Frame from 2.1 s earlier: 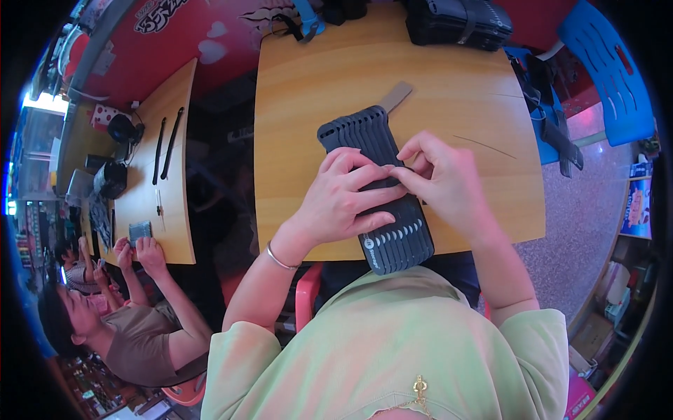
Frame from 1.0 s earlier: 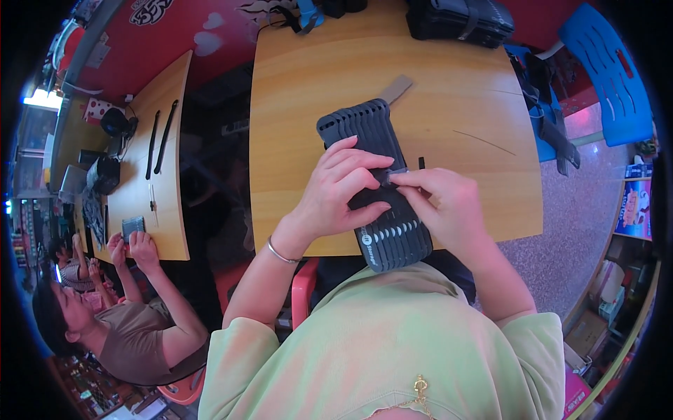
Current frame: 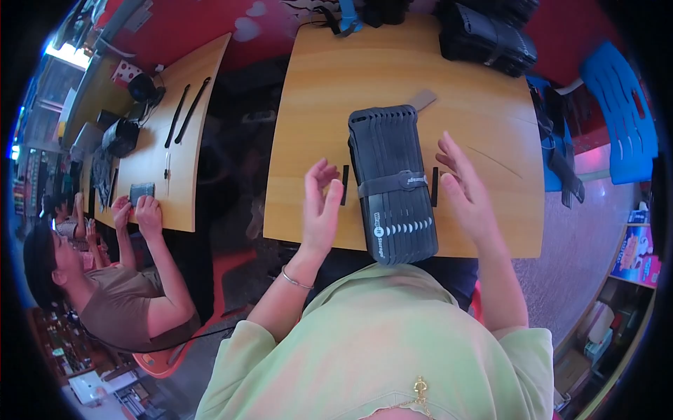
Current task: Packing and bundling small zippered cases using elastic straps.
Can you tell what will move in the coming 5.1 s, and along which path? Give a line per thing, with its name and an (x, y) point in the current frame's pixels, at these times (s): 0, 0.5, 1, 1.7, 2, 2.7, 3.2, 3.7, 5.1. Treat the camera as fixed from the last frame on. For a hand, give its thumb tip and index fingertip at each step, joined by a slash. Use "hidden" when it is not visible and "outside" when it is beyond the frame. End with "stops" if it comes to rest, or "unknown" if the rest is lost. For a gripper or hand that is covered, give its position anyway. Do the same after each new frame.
banded bundle of black straps: (392, 185) (391, 185) (396, 184) (390, 185) (389, 184) (401, 189) (426, 162) (479, 172) (555, 122)
left hand: (341, 179)/(330, 159) (356, 172)/(353, 143) (387, 179)/(363, 146) (355, 166)/(353, 138) (352, 165)/(354, 137) (352, 108)/(377, 117) (332, 112)/(357, 108) (399, 138)/(403, 131) (481, 109)/(465, 79)
right hand: (441, 174)/(445, 136) (450, 133)/(434, 113) (402, 170)/(423, 115) (435, 136)/(417, 117) (432, 139)/(421, 115) (412, 270)/(449, 214) (464, 222)/(474, 186) (532, 201)/(510, 181) (568, 163)/(560, 146)

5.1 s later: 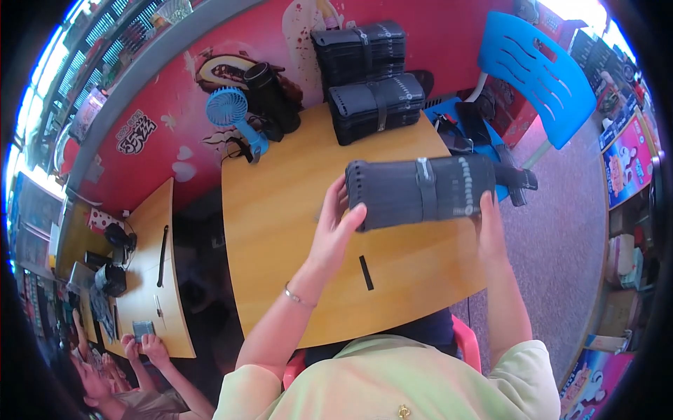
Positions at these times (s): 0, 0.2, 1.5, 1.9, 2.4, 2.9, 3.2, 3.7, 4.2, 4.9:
banded bundle of black straps: (421, 191) (415, 142) (413, 141) (413, 141) (413, 141) (398, 141) (384, 114) (378, 113) (377, 118) (377, 118)
banded bundle of black straps: (377, 106) (377, 106) (386, 69) (404, 101) (398, 111) (393, 94) (377, 71) (377, 64) (377, 68) (376, 71)
left hand: (365, 204)/(352, 174) (365, 150)/(355, 139) (338, 74)/(335, 82) (344, 90)/(353, 110) (340, 95)/(339, 117) (350, 74)/(358, 102) (332, 50)/(340, 79) (333, 42)/(348, 55) (313, 60)/(333, 75) (309, 74)/(325, 80)
right hand: (487, 189)/(478, 172) (473, 132)/(457, 131) (446, 53)/(444, 51) (470, 80)/(468, 88) (466, 100)/(461, 108) (471, 84)/(437, 99) (433, 57)/(418, 82) (431, 45)/(421, 45) (429, 47)/(422, 51) (437, 49)/(433, 50)

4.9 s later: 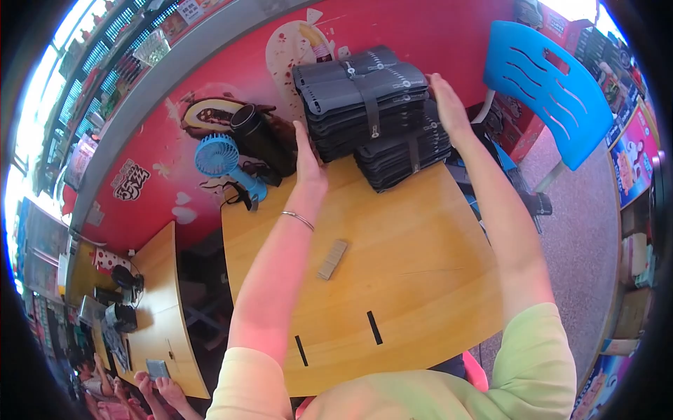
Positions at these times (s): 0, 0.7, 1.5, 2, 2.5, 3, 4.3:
banded bundle of black straps: (405, 157) (373, 165) (379, 162) (376, 162) (387, 162) (387, 158) (360, 165)
left hand: (294, 120)/(314, 120) (302, 109)/(321, 106) (365, 154)/(314, 113) (356, 157)/(316, 126) (383, 182)/(379, 153) (371, 173)/(376, 142) (340, 228)/(346, 209)
right hand: (433, 75)/(428, 75) (422, 117)/(419, 117) (425, 115)/(416, 119) (411, 85)/(404, 88) (384, 128)/(358, 91) (387, 112)/(347, 78) (390, 182)/(368, 140)

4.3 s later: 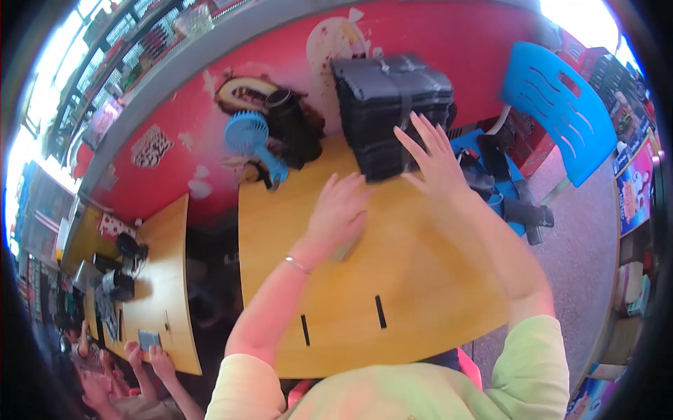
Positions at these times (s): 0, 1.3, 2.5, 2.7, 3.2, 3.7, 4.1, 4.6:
small bunch of black straps: hidden hidden (318, 387) (321, 386) (312, 388) (304, 392) (288, 387) (263, 392)
left hand: (363, 209)/(371, 191) (280, 363)/(283, 363) (334, 384)/(334, 387) (337, 382)/(337, 384) (316, 385)/(321, 384) (307, 391)/(310, 389) (292, 390)/(292, 380) (278, 400)/(272, 388)
right hand: (416, 172)/(403, 129) (421, 312)/(417, 313) (409, 314)/(410, 304) (412, 316)/(413, 307) (408, 315)/(408, 306) (402, 319)/(402, 312) (392, 325)/(389, 318) (263, 396)/(255, 371)

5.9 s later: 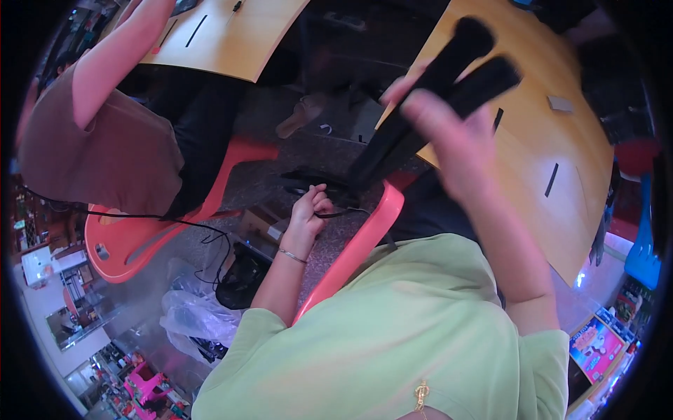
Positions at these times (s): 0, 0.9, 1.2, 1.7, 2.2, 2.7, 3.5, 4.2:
small bunch of black straps: (433, 103) (514, 7) stops
large pile of black straps: (324, 186) (330, 183) (292, 168) (292, 142) (339, 89) (454, 113) (458, 110) (458, 105)
small bunch of black straps: hidden (275, 147) (262, 129) (305, 36) (280, 207) (406, 187) (488, 216) (577, 213)
long gray tie strap: (332, 213) (280, 172) (280, 177) (286, 102) hidden hidden (550, 200) (550, 200)
left hand: (313, 181)/(323, 182) (292, 168)/(314, 179) (300, 182)/(324, 187) (242, 190)/(236, 142) (323, 165)/(331, 98) (383, 144)/(406, 91) (414, 126)/(407, 104) (412, 117)/(393, 98)
right hand: (412, 104)/(409, 83) (321, 194)/(315, 126) (303, 193)/(309, 128) (336, 146)/(327, 75) (409, 193)/(368, 124) (485, 201)/(483, 153) (490, 230)/(514, 209) (596, 230)/(601, 217)

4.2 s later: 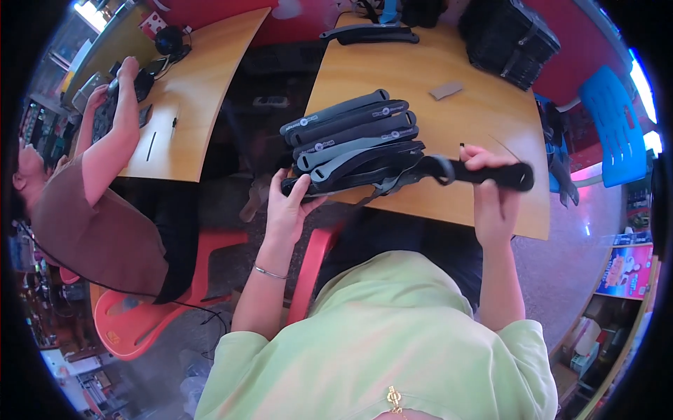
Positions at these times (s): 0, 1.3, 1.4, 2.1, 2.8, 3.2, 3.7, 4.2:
large pile of black straps: (352, 145) (347, 140) (347, 140) (361, 126) (355, 137) stops
small bunch of black straps: (475, 172) (384, 143) (352, 169) (370, 152) (511, 74) (379, 51) stops
long gray tie strap: (394, 183) (394, 183) (394, 183) (394, 183) (394, 183) (394, 183) (391, 183) (367, 187)
left hand: (307, 173)/(297, 163) (349, 237)/(359, 219) (344, 247)/(353, 230) (338, 179)/(328, 157) (330, 177)/(321, 156) (333, 194)/(320, 178) (332, 193)/(333, 184) (324, 238)/(328, 229)
right hand: (492, 173)/(490, 160) (379, 145)/(378, 116) (330, 180)/(320, 147) (368, 152)/(358, 124) (515, 44)/(510, 31) (386, 83)/(378, 64) (380, 162)/(372, 150) (369, 175)/(366, 152)

